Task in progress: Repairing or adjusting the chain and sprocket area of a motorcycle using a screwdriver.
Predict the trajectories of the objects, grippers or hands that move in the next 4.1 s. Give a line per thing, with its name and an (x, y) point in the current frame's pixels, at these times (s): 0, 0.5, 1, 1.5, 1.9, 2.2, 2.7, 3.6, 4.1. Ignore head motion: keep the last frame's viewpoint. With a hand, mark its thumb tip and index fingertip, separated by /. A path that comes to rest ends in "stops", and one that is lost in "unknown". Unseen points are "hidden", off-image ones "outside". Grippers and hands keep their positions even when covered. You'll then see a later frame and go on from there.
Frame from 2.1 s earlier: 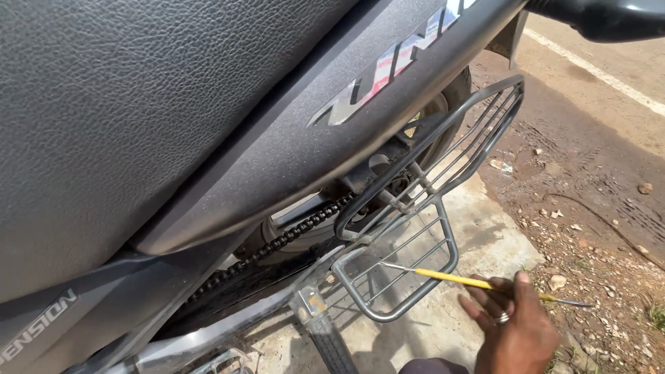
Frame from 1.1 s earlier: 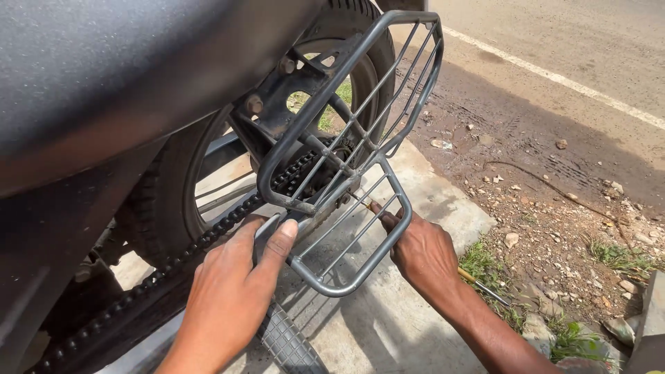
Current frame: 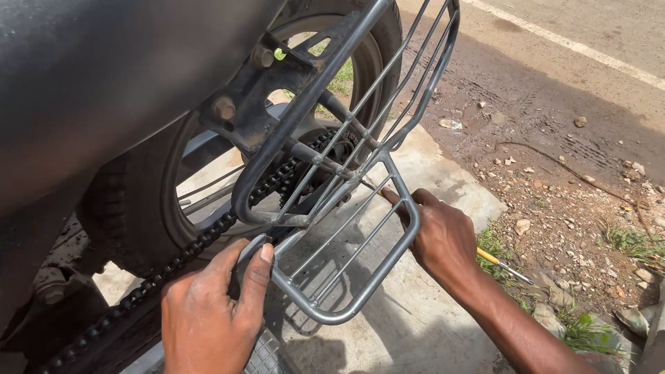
yellow-handled screwdriver: (449, 232) (447, 225) (455, 233) (429, 261) (357, 272) (361, 267) (349, 265) (347, 262) (334, 283)
left hand: (267, 251)/(247, 248) (268, 249)/(246, 245) (267, 249)/(245, 245) (267, 247)/(248, 245) (272, 248)/(252, 239) (269, 254)/(256, 241) (274, 260)/(263, 244) (277, 256)/(258, 242) (278, 250)/(259, 241)
right hand: (407, 210)/(399, 196) (405, 210)/(393, 196) (412, 206)/(403, 196) (384, 232)/(378, 216) (330, 224)/(340, 210) (332, 226)/(336, 214) (334, 211)/(326, 218) (336, 214)/(329, 216) (328, 222)/(326, 225)

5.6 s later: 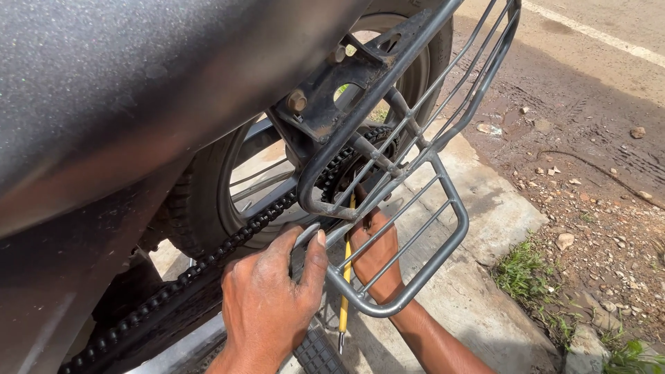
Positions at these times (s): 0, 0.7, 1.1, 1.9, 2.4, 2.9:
yellow-handled screwdriver: (347, 266) (362, 248) (382, 274) (394, 235) (406, 247) (403, 252)
right hand: (360, 216)/(357, 206) (375, 198)/(366, 196) (373, 206)/(364, 218) (399, 175)/(388, 170) (400, 173)/(388, 184) (379, 196)/(370, 199)

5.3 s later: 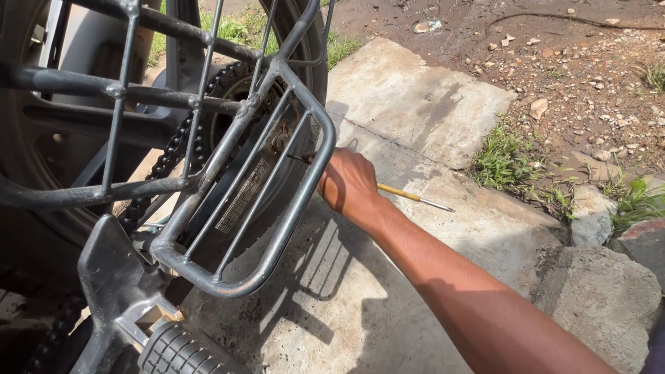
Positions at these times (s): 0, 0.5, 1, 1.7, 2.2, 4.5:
yellow-handled screwdriver: (380, 187) (369, 191) (375, 222) (373, 192) (360, 231) hidden
motorcycle rear wheel: (177, 109) (177, 109) (172, 124) (175, 124) (177, 138) hidden
right hand: (321, 175)/(321, 190) (317, 167)/(319, 183) (310, 185)/(306, 187) (312, 190)/(312, 192) (301, 203)/(297, 198) (311, 185)/(312, 195)

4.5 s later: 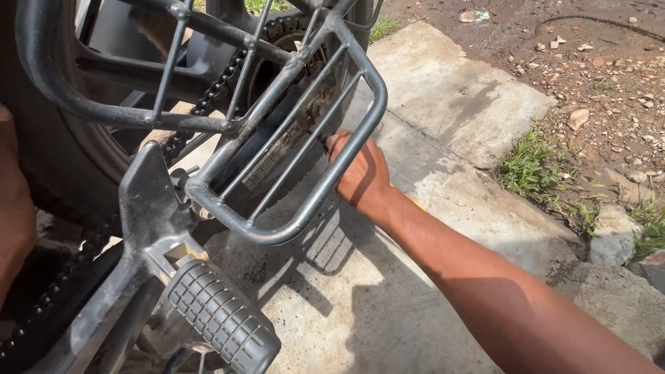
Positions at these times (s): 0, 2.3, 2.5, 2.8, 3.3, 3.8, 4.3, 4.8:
yellow-handled screwdriver: hidden hidden (380, 193) (386, 172) (390, 160) (384, 202) (434, 16) (337, 165)
motorcycle rear wheel: hidden hidden hidden hidden (197, 85) (181, 59) (195, 62) (172, 63)
right hand: (338, 151)/(338, 162) (317, 172)/(307, 163) (322, 161)/(323, 173) (332, 158)/(335, 161) (324, 158)/(327, 166) (312, 188)/(313, 188) (326, 71)/(342, 79) (304, 123)/(299, 104)

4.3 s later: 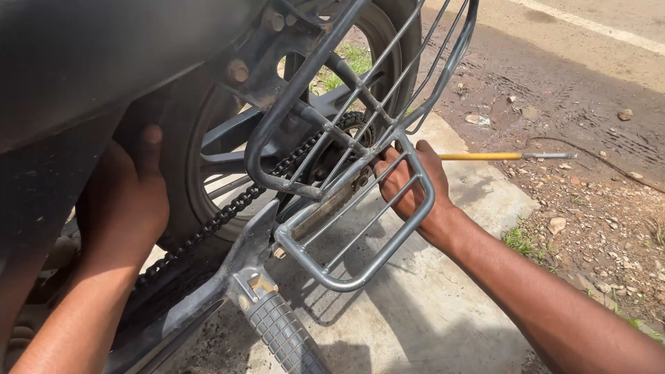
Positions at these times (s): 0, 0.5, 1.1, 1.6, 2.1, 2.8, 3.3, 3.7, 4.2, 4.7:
yellow-handled screwdriver: (470, 157) (394, 237) (438, 295) (517, 249) (451, 132) (435, 149) (430, 180) (445, 170) (438, 171) (435, 196)
motorcycle rear wheel: (286, 135) (247, 127) (255, 141) (259, 148) (259, 138) (266, 146) (256, 150) (259, 133) (258, 137) (262, 149)
left hand: (155, 130)/(121, 143) (149, 126)/(150, 135) (169, 150)/(177, 162) (177, 165)/(176, 177) (169, 149)/(166, 166) (178, 169)/(180, 176) (181, 163)/(189, 178) (172, 150)/(179, 159) (171, 158)/(178, 172) (173, 159)/(178, 175)
right hand: (391, 169)/(400, 177) (376, 205)/(371, 189) (442, 287)/(433, 267) (457, 231)/(436, 237) (384, 152)/(386, 153) (370, 170)/(367, 168) (361, 174)/(367, 185) (373, 165)/(368, 172) (368, 170)/(368, 177) (365, 183)/(369, 181)

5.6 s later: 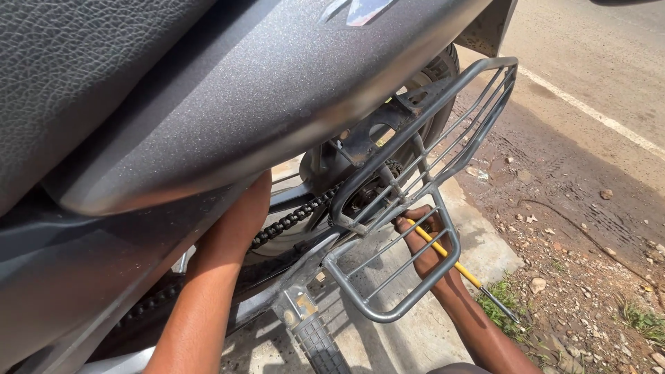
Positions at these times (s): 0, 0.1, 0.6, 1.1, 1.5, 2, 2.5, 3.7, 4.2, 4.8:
yellow-handled screwdriver: (442, 251) (435, 258) (439, 262) (443, 257) (443, 261) (444, 258) (436, 262) hidden outside outside
motorcycle rear wheel: (327, 171) (326, 174) (324, 174) (323, 170) (330, 168) (325, 171) (323, 168) (285, 217) stops
left hand: (250, 171)/(241, 167) (247, 177)/(239, 172) (248, 173)/(242, 177) (246, 179)/(242, 180) (246, 178)/(242, 184) (228, 180)/(213, 169) (213, 181)/(208, 154) unknown

